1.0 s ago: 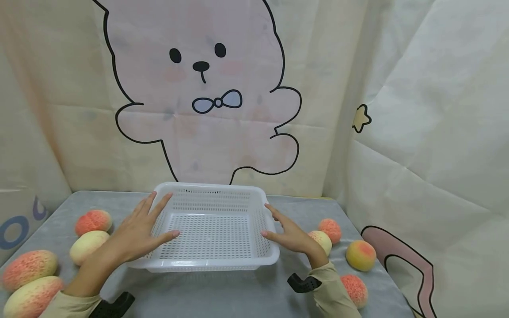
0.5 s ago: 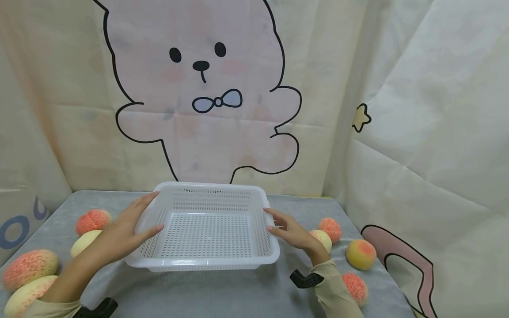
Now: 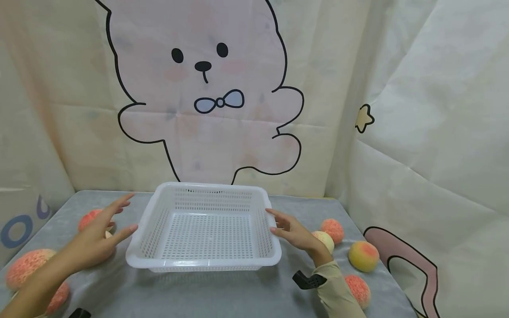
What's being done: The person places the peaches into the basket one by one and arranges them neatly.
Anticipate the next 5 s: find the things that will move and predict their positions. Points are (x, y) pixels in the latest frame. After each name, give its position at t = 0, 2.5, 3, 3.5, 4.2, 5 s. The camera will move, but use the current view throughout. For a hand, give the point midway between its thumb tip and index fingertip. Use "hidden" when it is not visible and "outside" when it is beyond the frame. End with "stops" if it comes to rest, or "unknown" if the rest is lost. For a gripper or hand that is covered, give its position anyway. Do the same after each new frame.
yellow-pink peach: (54, 298) (38, 300) (38, 301) (49, 276) (100, 228) (150, 203)
left hand: (137, 210) (43, 293) (40, 291) (53, 267) (100, 223) (151, 200)

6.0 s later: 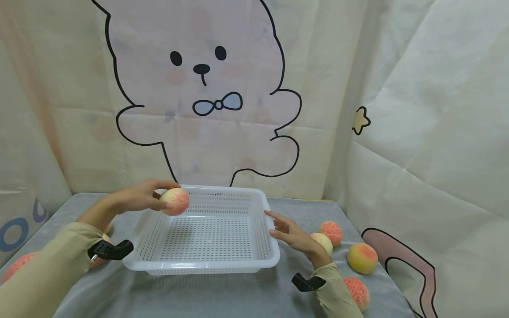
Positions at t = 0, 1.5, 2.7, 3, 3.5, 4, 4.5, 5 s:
yellow-pink peach: (174, 201) (179, 216) stops
left hand: (179, 200) (184, 214) (184, 196) (178, 192) (157, 192) (130, 196) (108, 205) (82, 215)

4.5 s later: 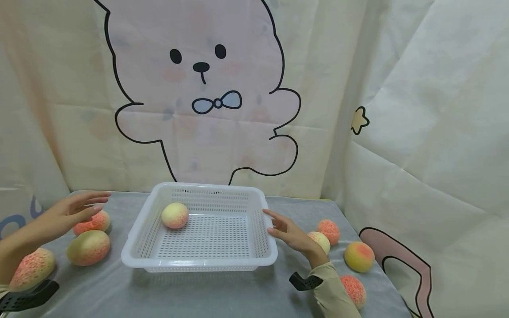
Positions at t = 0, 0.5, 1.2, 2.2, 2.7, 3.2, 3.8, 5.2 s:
red speckled peach: (30, 269) (30, 269) (30, 269) (30, 269) (36, 253) (38, 247) (58, 231) (133, 207)
left hand: (106, 203) (80, 213) (42, 226) unknown

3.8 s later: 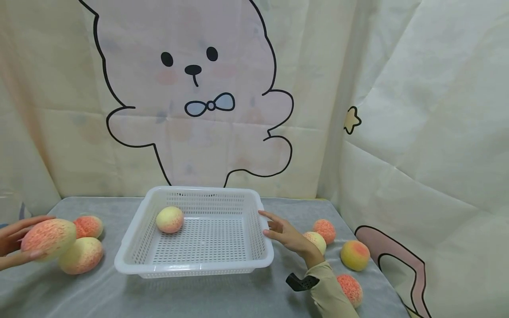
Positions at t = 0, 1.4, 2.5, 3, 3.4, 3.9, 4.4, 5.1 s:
red speckled peach: (49, 239) (127, 212) (160, 202) (173, 201) (184, 201) (194, 205) (197, 210) (194, 216)
left hand: (54, 230) (127, 207) (163, 199) (176, 198) (190, 200) (199, 202) (202, 209) (200, 215)

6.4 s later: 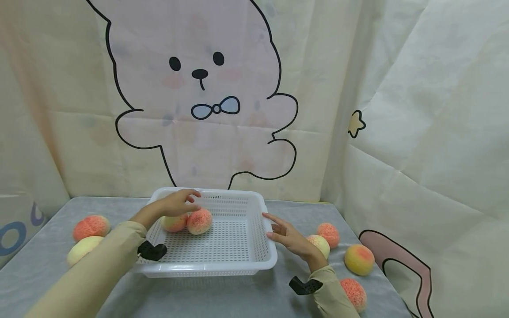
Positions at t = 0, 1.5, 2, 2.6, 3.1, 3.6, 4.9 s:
left hand: (203, 205) (176, 194) (157, 196) (131, 204) (112, 211) (94, 223) (87, 245)

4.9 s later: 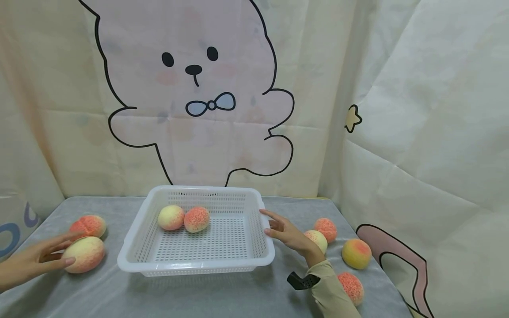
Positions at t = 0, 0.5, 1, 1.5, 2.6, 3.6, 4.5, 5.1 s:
pale yellow-pink peach: (84, 254) (87, 254) (86, 253) (81, 248) (94, 227) (127, 214) (151, 215) (163, 219)
left hand: (82, 247) (85, 250) (82, 251) (80, 244) (91, 223) (126, 211) (151, 213) (165, 217)

